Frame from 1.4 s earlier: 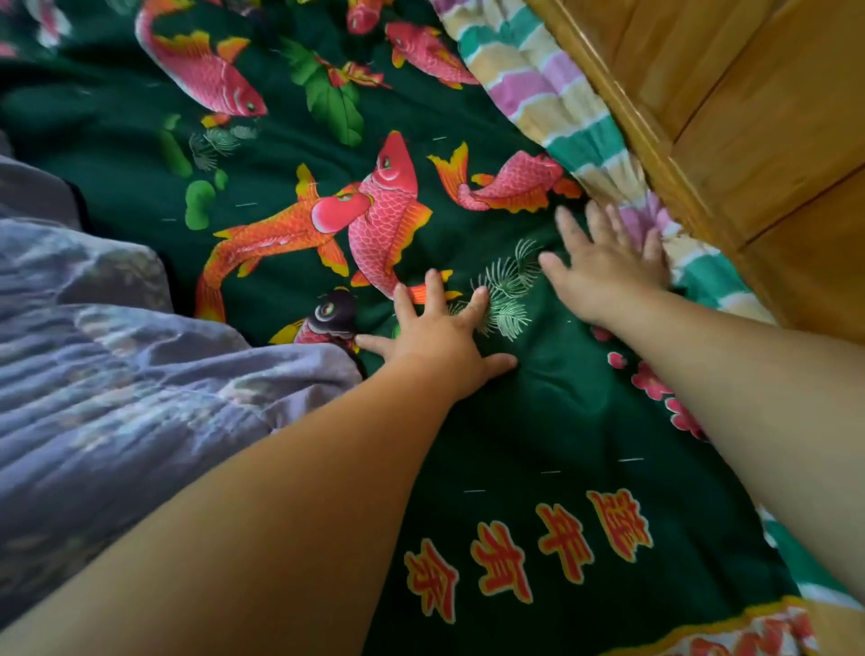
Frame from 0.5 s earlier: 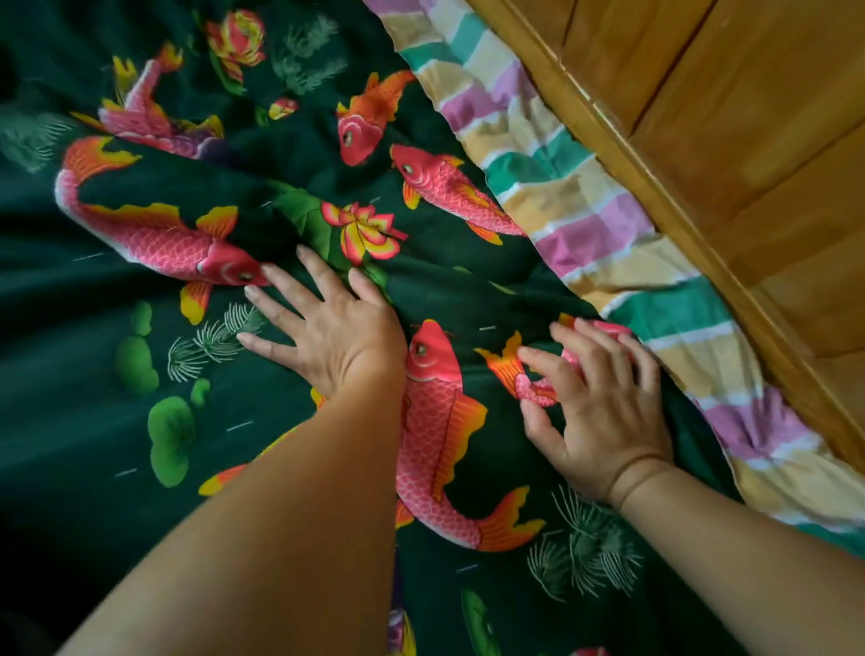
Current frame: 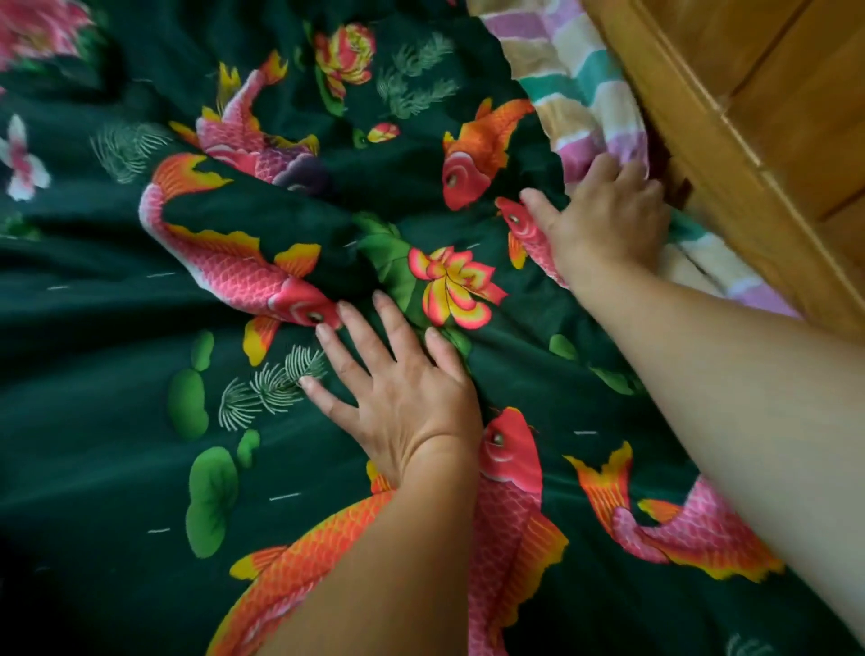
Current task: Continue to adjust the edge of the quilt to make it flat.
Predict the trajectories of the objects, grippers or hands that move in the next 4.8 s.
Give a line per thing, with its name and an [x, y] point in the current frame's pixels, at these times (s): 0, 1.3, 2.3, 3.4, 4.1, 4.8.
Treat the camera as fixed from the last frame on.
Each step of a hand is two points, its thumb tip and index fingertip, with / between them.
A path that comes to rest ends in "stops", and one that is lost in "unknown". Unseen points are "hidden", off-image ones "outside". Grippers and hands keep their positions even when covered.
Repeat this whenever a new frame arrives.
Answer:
green quilt with koi and flower print: [338, 338] [334, 279] [302, 181] [318, 90] [314, 123] [364, 25]
left hand: [424, 334]/[373, 298] [348, 161]/[309, 132] [294, 79]/[265, 76] [308, 111]/[266, 99] [306, 117]/[263, 102] outside
right hand: [525, 188]/[609, 166] [543, 241]/[566, 199] [414, 24]/outside outside outside outside

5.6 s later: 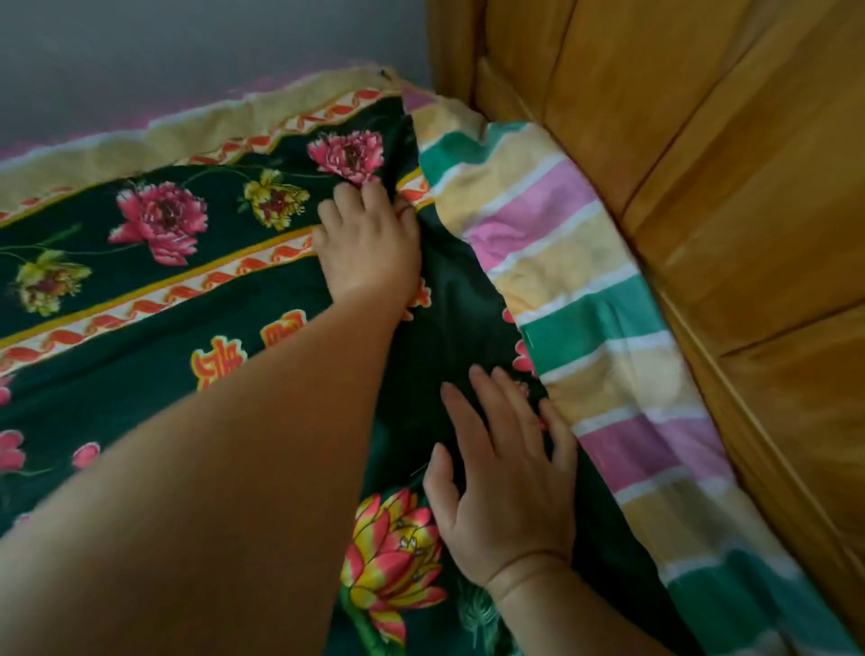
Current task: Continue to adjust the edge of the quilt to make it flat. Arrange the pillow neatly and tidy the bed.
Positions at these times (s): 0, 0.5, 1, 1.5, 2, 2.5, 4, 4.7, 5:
green quilt with koi and flower print: [406, 365] [412, 352] [420, 356] outside stops
left hand: [393, 204]/[364, 198] [432, 121]/[407, 127] [418, 106]/[406, 138] [411, 251]/[371, 207] [343, 541]/[290, 477] [340, 538]/[285, 471] unknown
right hand: [440, 445]/[449, 389] [439, 447]/[446, 388] [440, 446]/[446, 389] [449, 442]/[455, 382] [447, 435]/[454, 378] [413, 585]/[440, 471] unknown

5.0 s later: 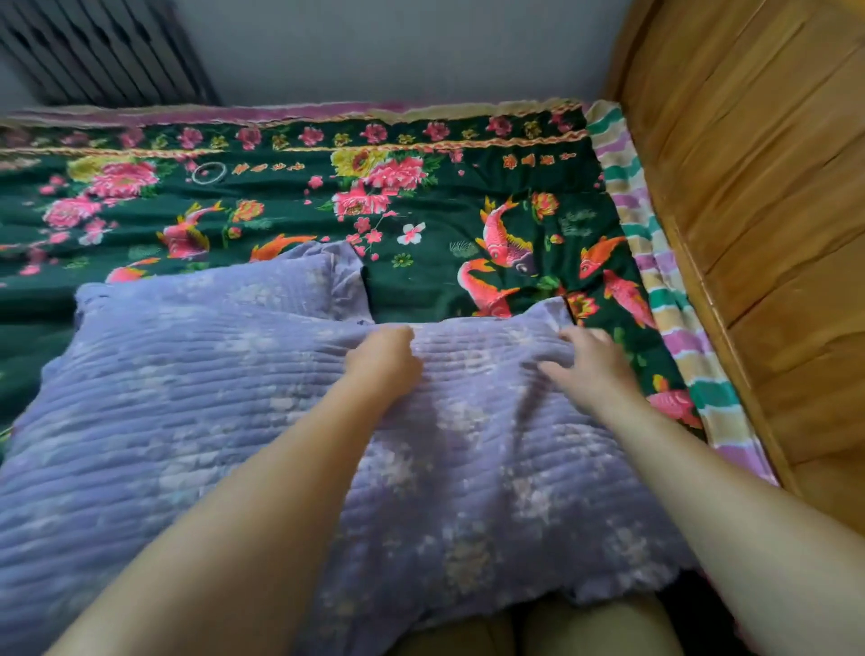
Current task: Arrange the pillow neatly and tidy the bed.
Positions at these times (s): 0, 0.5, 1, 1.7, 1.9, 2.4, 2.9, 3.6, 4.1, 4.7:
lavender floral ruffled pillow: [338, 460] [314, 472] [381, 366] [619, 350] [613, 344] [598, 335] [604, 201] [564, 148] stops
lavender floral ruffled pillow: [243, 291] [243, 291] [243, 291] [243, 291] [243, 291] [243, 291] [243, 291] [243, 291] [243, 291] [204, 445]
left hand: [413, 356]/[407, 341] [304, 389]/[306, 384] [485, 185]/[487, 183] [551, 341]/[511, 325] [559, 332]/[499, 350] [562, 290]/[518, 292] [567, 98]/[541, 63] [543, 221]/[516, 211] [373, 353]/[349, 320] [275, 395]/[276, 404]
right hand: [542, 361]/[558, 336] [463, 439]/[465, 438] [566, 349]/[564, 358] [652, 338]/[665, 330] [656, 292]/[692, 291] [637, 269]/[648, 262] [709, 49]/[696, 42] [611, 209]/[630, 207] [455, 325]/[463, 331] [393, 398]/[401, 405]

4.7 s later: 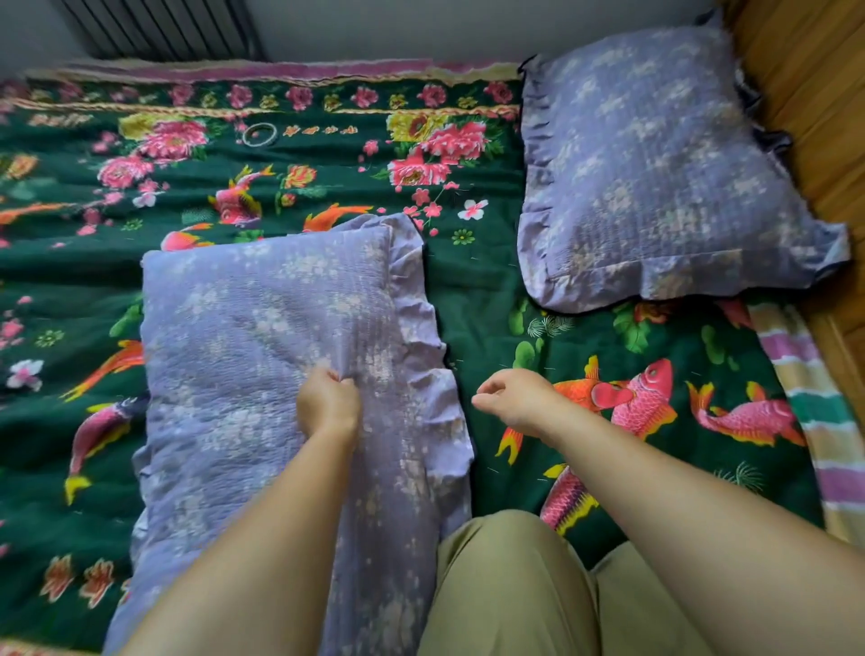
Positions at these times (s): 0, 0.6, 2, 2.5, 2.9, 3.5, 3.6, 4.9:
lavender floral ruffled pillow: [277, 433] [396, 420] [580, 244] [660, 345] [590, 379] [576, 381] [580, 378] [737, 604]
left hand: [342, 379]/[343, 389] [618, 417]/[607, 415] [580, 98]/[577, 102] [747, 108]/[763, 137] [571, 299]/[579, 297] [554, 353]/[520, 337] [558, 349]/[512, 360] [761, 514]/[708, 439]
right hand: [472, 394]/[477, 402] [653, 260]/[657, 261] [680, 140]/[731, 128] [810, 238]/outside [703, 388]/[748, 390] [707, 368]/[706, 371] [737, 358]/[738, 362] outside

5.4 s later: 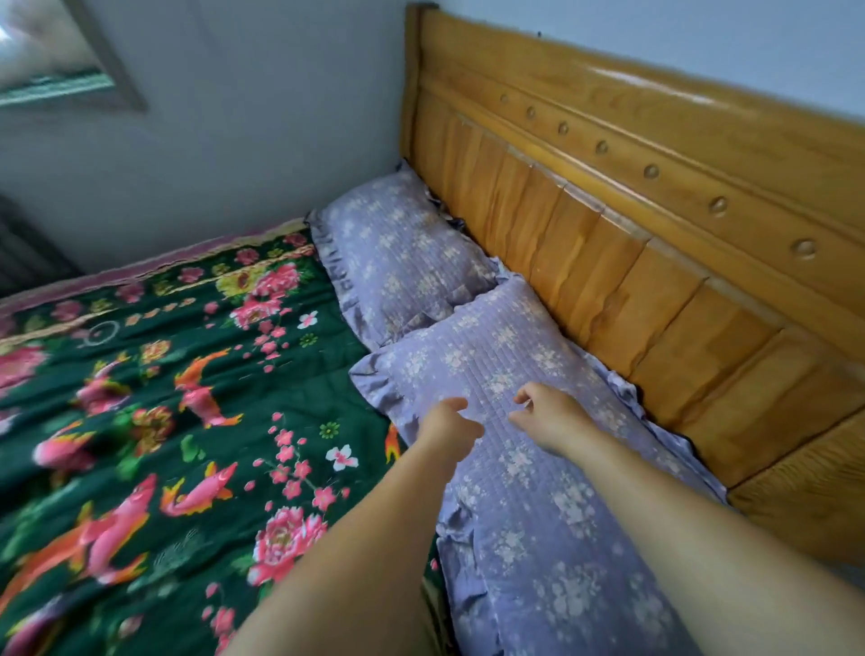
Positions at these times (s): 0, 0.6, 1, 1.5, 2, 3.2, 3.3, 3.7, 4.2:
green quilt with koi and flower print: [176, 446] [176, 446] [176, 446] [176, 446] [176, 446] outside outside outside outside
left hand: [476, 423]/[458, 397] [377, 579]/[361, 545] outside outside outside outside outside outside outside
right hand: [511, 408]/[516, 397] [428, 540]/[435, 524] outside outside outside outside outside outside outside

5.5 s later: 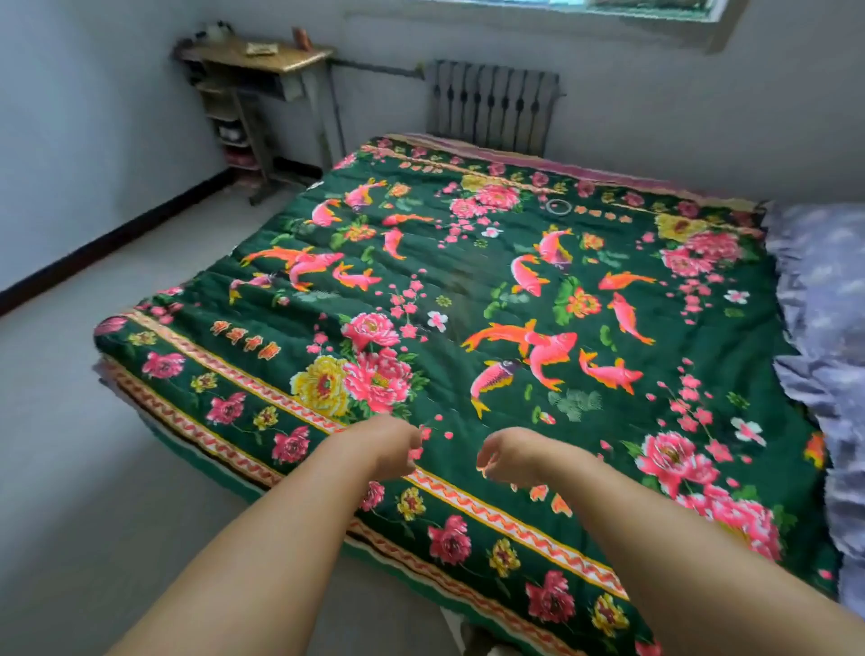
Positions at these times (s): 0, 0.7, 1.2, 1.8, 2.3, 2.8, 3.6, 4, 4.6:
green quilt with koi and flower print: [453, 311] [453, 311] [453, 311] [453, 311] [199, 270] [252, 274] [273, 258] [212, 248] [126, 242]
left hand: [414, 457]/[419, 440] [318, 382]/[316, 375] [195, 385]/[201, 377] [64, 349]/[78, 344] [70, 338]/[91, 336] [155, 321]/[159, 328] [166, 298]/[173, 304] [92, 284]/[97, 285] outside
right hand: [491, 466]/[478, 463] [389, 412]/[384, 412] [269, 390]/[268, 389] [114, 372]/[122, 365] [83, 337]/[111, 316] [223, 292]/[237, 289] [144, 339]/[187, 317] [131, 344]/[144, 341] [82, 340]/[94, 337]

